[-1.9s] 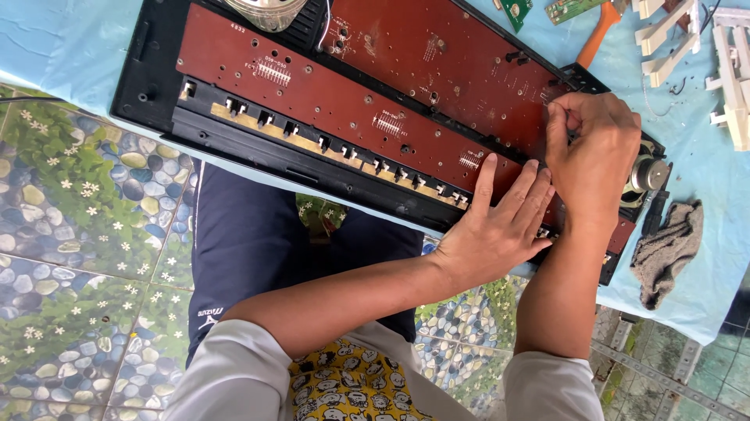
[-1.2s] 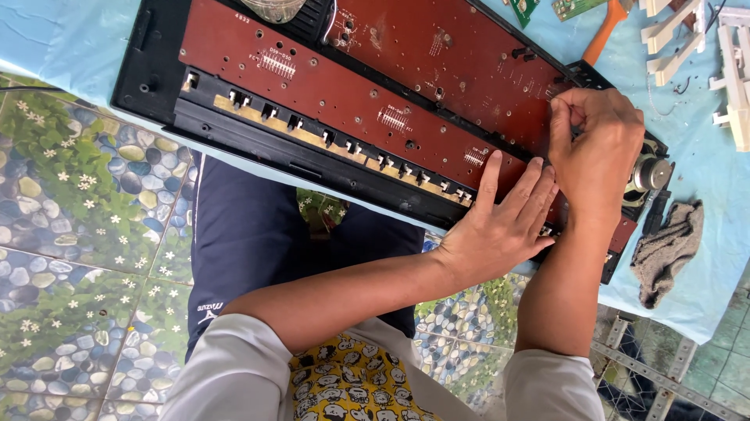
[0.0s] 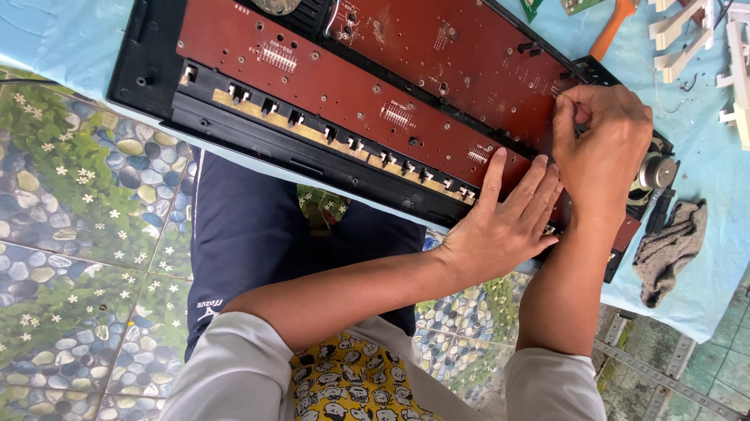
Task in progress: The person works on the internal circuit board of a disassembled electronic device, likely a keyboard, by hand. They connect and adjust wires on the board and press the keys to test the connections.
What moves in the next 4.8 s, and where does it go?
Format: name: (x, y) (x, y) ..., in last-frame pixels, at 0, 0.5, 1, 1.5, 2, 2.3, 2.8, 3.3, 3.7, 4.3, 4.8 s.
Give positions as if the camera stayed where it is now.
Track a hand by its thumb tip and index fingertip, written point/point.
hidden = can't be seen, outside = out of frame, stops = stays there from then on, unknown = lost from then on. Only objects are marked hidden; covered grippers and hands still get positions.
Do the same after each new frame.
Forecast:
left hand: (553, 235)/(554, 178) (553, 233)/(554, 177) (559, 221)/(559, 170) (518, 128)/(505, 72) (500, 79)/(468, 19) (498, 72)/(469, 19) (495, 68)/(468, 21) (498, 69)/(470, 19) (493, 65)/(465, 15) stops
right hand: (567, 104)/(565, 102) (565, 102)/(564, 99) (538, 94)/(546, 107) (560, 74)/(550, 72) (573, 73)/(583, 49) (580, 67)/(583, 59) (572, 72)/(576, 62) (563, 68)/(569, 63) (581, 61)/(580, 51) (597, 138)/(603, 122) (584, 142)/(596, 127)

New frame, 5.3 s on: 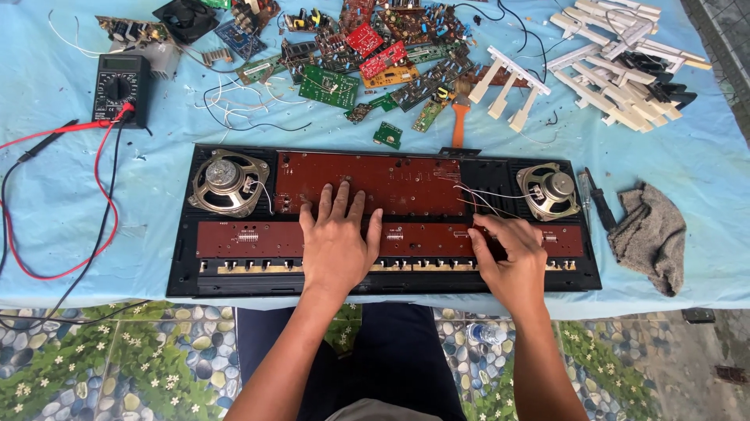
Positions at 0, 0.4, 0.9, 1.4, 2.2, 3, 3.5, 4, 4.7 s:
thin black wire: (238, 130) (238, 130) (238, 130) (238, 130) (238, 130) (259, 81) (274, 4) (369, 298) outside
left hand: (379, 211)/(361, 196) (379, 211)/(362, 196) (371, 212)/(361, 195) (326, 318)/(325, 297) (268, 348)/(268, 340) (264, 338)/(265, 329) (263, 340)/(264, 331) (290, 367)/(244, 340) outside/(344, 414)
right hand: (472, 229)/(474, 218) (513, 239)/(516, 229) (508, 258)/(510, 249) (525, 265)/(564, 243) (357, 169)/(348, 139) (269, 79)/(262, 72) (301, 26)/(297, 16) (389, 293)/(380, 277) outside/(362, 416)

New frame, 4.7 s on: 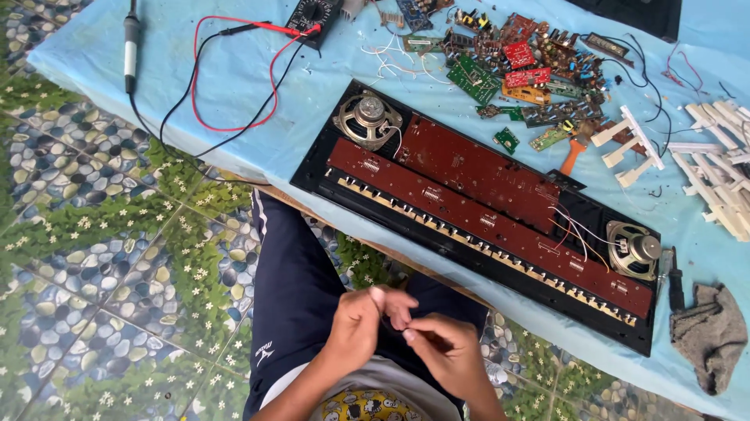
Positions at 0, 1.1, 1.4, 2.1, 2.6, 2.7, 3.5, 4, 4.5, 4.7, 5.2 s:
thin black wire: (396, 324) (412, 333) (427, 339) (439, 339) (438, 339) (434, 338) (434, 343) (432, 360) (520, 306) (585, 313) (598, 340)
left hand: (381, 290)/(412, 306) (364, 337)/(340, 365) (345, 351)/(316, 379) (387, 308)/(409, 337) (442, 321)/(464, 331) (433, 311)/(456, 330) (417, 349)/(383, 367) (412, 346)/(390, 356) (485, 281)/(459, 298) (512, 287)/(502, 300) (577, 340)/(558, 338)
right hand: (409, 339)/(405, 329) (459, 334)/(458, 326) (499, 337)/(498, 327) (477, 361)/(473, 350) (432, 359)/(429, 353) (434, 356)/(429, 344) (450, 335)/(471, 301) (438, 366)/(440, 359) (557, 359)/(560, 344) (658, 352)/(663, 347) (610, 342)/(611, 335)

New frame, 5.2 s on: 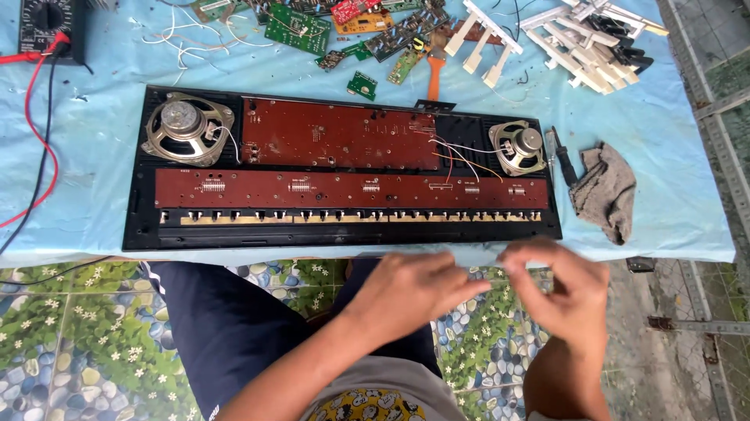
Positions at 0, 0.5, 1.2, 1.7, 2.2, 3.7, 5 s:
thin black wire: (495, 270) (477, 294) (506, 187) (496, 185) (492, 185) (475, 175) (502, 196)
left hand: (475, 280)/(460, 282) (446, 322)/(413, 325) (468, 185)/(444, 190) (449, 183)/(422, 191) (441, 180)/(417, 186) (424, 164)/(406, 166) (463, 195)/(444, 196)
right hand: (510, 258)/(508, 253) (511, 269)/(511, 262) (534, 197)/(541, 189) (537, 196)/(543, 188) (536, 197)/(542, 189) (532, 201)/(535, 193) (538, 199)/(540, 194)

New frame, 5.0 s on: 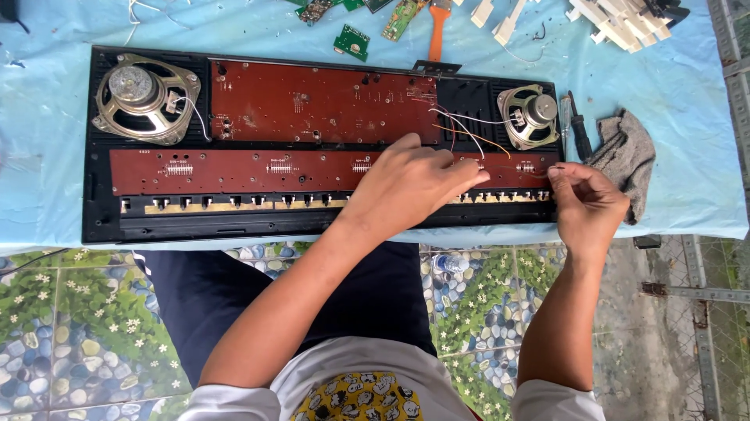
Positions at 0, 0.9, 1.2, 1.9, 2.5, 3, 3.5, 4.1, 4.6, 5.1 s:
thin black wire: (518, 172) (529, 180) (524, 180) (511, 181) (505, 172) stops
left hand: (476, 176)/(453, 176) (482, 186)/(460, 181) (477, 184)/(455, 181) (459, 182)/(436, 182) (453, 178)/(434, 173) stops
right hand: (556, 172)/(559, 167) (572, 182)/(580, 181) (569, 181)/(576, 179) (560, 172)/(566, 168) (550, 172)/(557, 166) (543, 174)/(545, 170) (540, 173)/(544, 167) (537, 177)/(545, 166) (547, 173)/(551, 166) (542, 175)/(545, 170)

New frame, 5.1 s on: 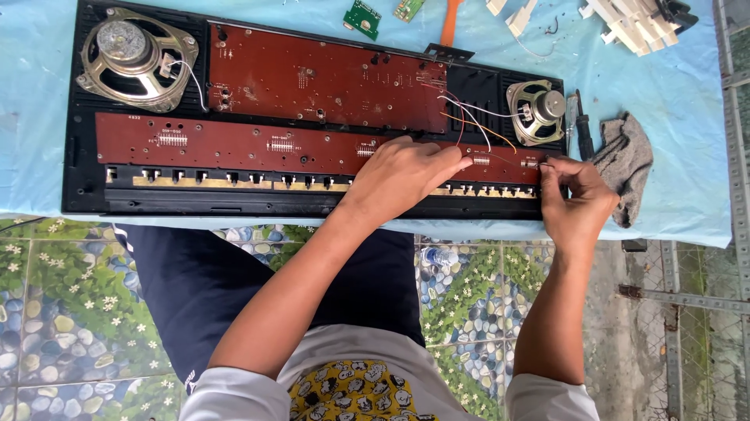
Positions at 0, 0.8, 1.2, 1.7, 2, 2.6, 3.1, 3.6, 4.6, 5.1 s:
thin black wire: (507, 163) (508, 162) (456, 159) (438, 155) (432, 163) (433, 150) (432, 145) hidden hidden hidden
left hand: (459, 167)/(441, 162) (461, 167)/(448, 160) (451, 166)/(436, 172) (404, 165)/(411, 159) (417, 168)/(426, 162) (399, 156)/(409, 151) (297, 149)/(293, 152) (297, 150)/(292, 157) (291, 150)/(287, 156) (289, 149)/(285, 155)
right hand: (548, 169)/(552, 164) (544, 167)/(551, 162) (462, 167)/(459, 151) (461, 153)/(463, 134) (441, 158)/(439, 155) (461, 142)/(457, 137) (444, 133)/(444, 130) (439, 131)/(442, 133) (437, 128)/(439, 130) (432, 128)/(434, 129)

